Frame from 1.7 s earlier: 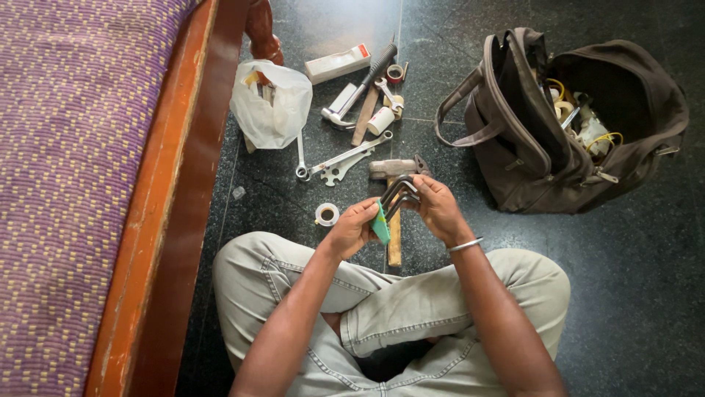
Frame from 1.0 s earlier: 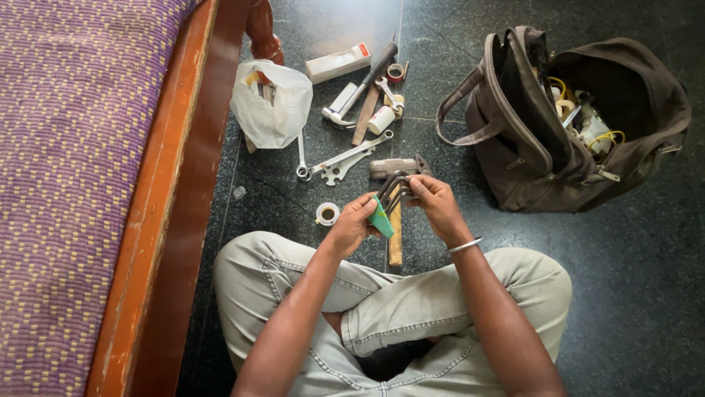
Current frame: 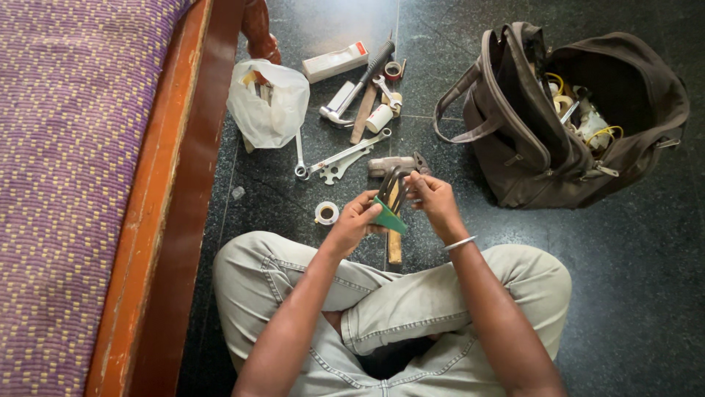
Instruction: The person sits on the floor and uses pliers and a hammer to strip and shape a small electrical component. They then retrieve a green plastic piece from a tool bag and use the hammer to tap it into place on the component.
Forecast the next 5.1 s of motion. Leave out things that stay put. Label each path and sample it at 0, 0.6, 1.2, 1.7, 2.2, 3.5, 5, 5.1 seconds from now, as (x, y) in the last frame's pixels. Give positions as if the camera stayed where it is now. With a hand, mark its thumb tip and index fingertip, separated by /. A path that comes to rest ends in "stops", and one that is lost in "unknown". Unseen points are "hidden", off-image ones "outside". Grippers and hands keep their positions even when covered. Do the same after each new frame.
right hand: (414, 176)/(405, 182) (400, 193)/(397, 179) (397, 189)/(401, 175) (395, 191)/(403, 177) (398, 189)/(400, 176) (409, 191)/(407, 182) (397, 202)/(391, 195) (395, 204)/(391, 198)

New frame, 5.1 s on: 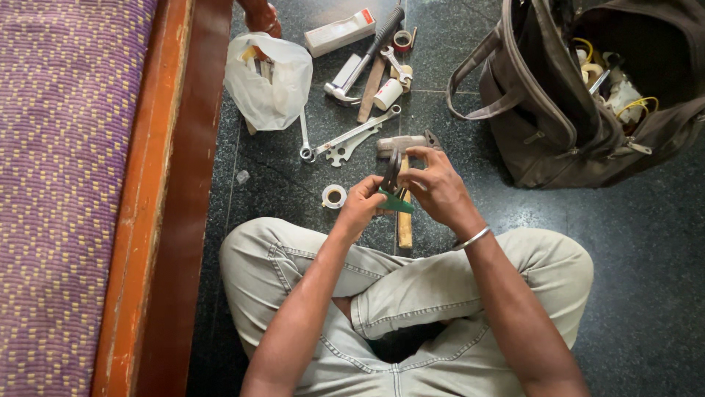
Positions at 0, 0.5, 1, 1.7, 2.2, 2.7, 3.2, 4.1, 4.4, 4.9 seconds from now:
small silver hex key: hidden hidden hidden (420, 164) (408, 175) (408, 177) (412, 177) hidden hidden hidden
left hand: (385, 196)/(391, 185) (385, 195)/(392, 184) (387, 196)/(392, 186) (379, 192)/(384, 183) (379, 191)/(384, 181) (380, 191)/(385, 182) (383, 191)/(387, 181) (396, 199)/(399, 187) stops
right hand: (406, 187)/(401, 180) (402, 176)/(405, 163) (402, 181)/(406, 175) (437, 153)/(432, 152) (420, 165)/(413, 164) (417, 166)/(411, 165) (420, 162)/(414, 163) (408, 175)/(415, 165) (409, 172)/(413, 163) (447, 143)/(453, 140)

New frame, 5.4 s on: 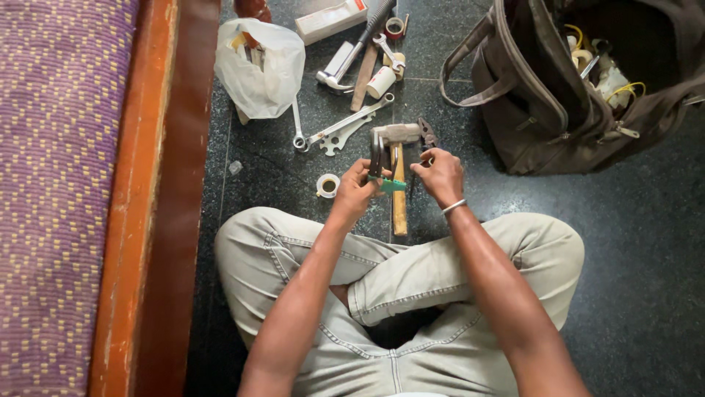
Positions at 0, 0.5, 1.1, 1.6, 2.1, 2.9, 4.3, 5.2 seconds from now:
small silver hex key: hidden hidden (420, 154) (400, 169) (398, 172) (400, 176) hidden hidden
left hand: (381, 178)/(381, 170) (382, 185)/(381, 170) (379, 185)/(381, 172) stops
right hand: (412, 166)/(423, 156) (432, 146)/(436, 138) (419, 148)/(420, 144) (415, 156)/(412, 154) (407, 160)/(407, 158) (406, 161)/(404, 158) (398, 174)/(397, 169) (397, 173)/(396, 166)

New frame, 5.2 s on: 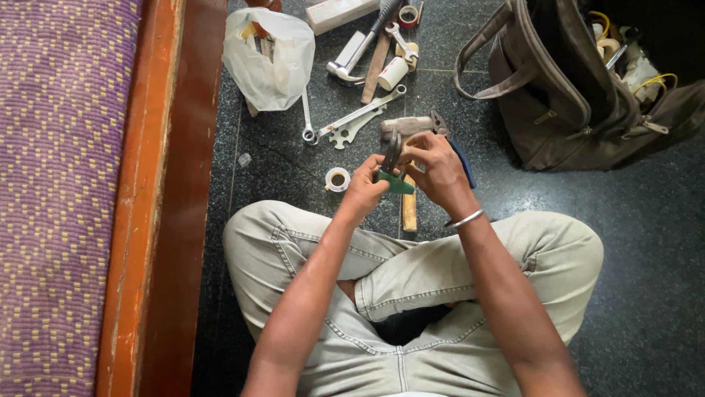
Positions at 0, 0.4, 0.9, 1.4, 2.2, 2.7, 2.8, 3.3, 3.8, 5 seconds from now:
hex key set in green holder: (393, 171) (397, 173) (388, 163) (388, 164) (383, 162) (383, 162) (383, 162) (383, 165) (379, 164) (378, 153)
thin black hex key: hidden hidden hidden hidden (416, 152) (414, 147) (414, 147) (409, 151) (399, 154) hidden
left hand: (387, 185)/(394, 167) (396, 183)/(398, 165) (387, 174)/(385, 158) (386, 179)/(384, 159) (379, 176)/(381, 163) (379, 176)/(381, 163) (379, 176)/(380, 163) (379, 178)/(381, 165) (377, 178)/(377, 166) (380, 154)/(377, 151)
right hand: (405, 168)/(405, 162) (406, 173)/(409, 156) (448, 127)/(449, 124) (417, 167)/(431, 152) (416, 148)/(416, 147) (405, 157)/(406, 157) (406, 157)/(405, 156) (401, 159)/(404, 162) (393, 166)/(394, 165) (392, 159)/(397, 158)

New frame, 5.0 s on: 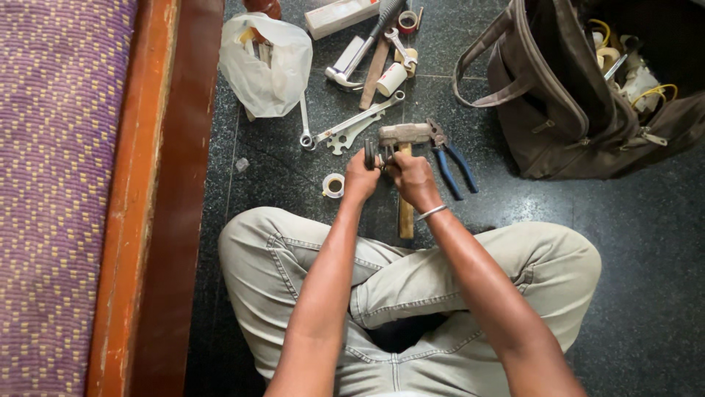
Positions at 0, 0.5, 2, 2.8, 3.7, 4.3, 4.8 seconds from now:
small silver hex key: hidden hidden hidden (410, 161) (407, 165) (400, 167) (390, 168)
right hand: (389, 166)/(394, 164) (394, 164)/(393, 162) (400, 155)/(397, 152) (401, 146)/(404, 151) (400, 151)/(403, 154) (396, 156)/(403, 157) (390, 157)/(395, 157)

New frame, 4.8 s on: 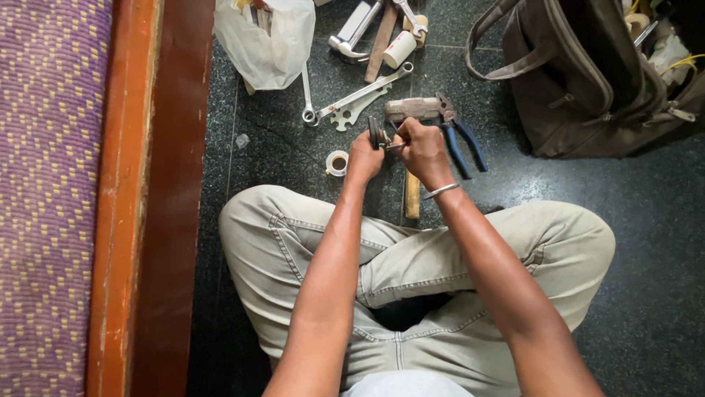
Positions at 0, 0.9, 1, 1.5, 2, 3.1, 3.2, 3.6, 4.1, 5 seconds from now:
wooden-handled hammer: (412, 142) (412, 142) (412, 142) (412, 142) (412, 145) (431, 150) (417, 154) (410, 152) stops
small silver hex key: (397, 144) (416, 136) (418, 131) (429, 140) (439, 149) stops
left hand: (379, 144)/(382, 138) (380, 142)/(382, 135) (380, 142)/(382, 135) (386, 147)/(387, 139) (395, 146)/(385, 133) (399, 142)/(395, 133) (399, 144)/(396, 134) (400, 143)/(396, 135) (400, 142)/(396, 133) (394, 141)/(395, 132)
right hand: (397, 134)/(402, 134) (415, 134)/(414, 134) (418, 131)/(414, 133) (444, 154)/(456, 153) (403, 175)/(425, 162) (427, 181)/(443, 151) (417, 188)/(433, 156) (410, 186)/(428, 145) stops

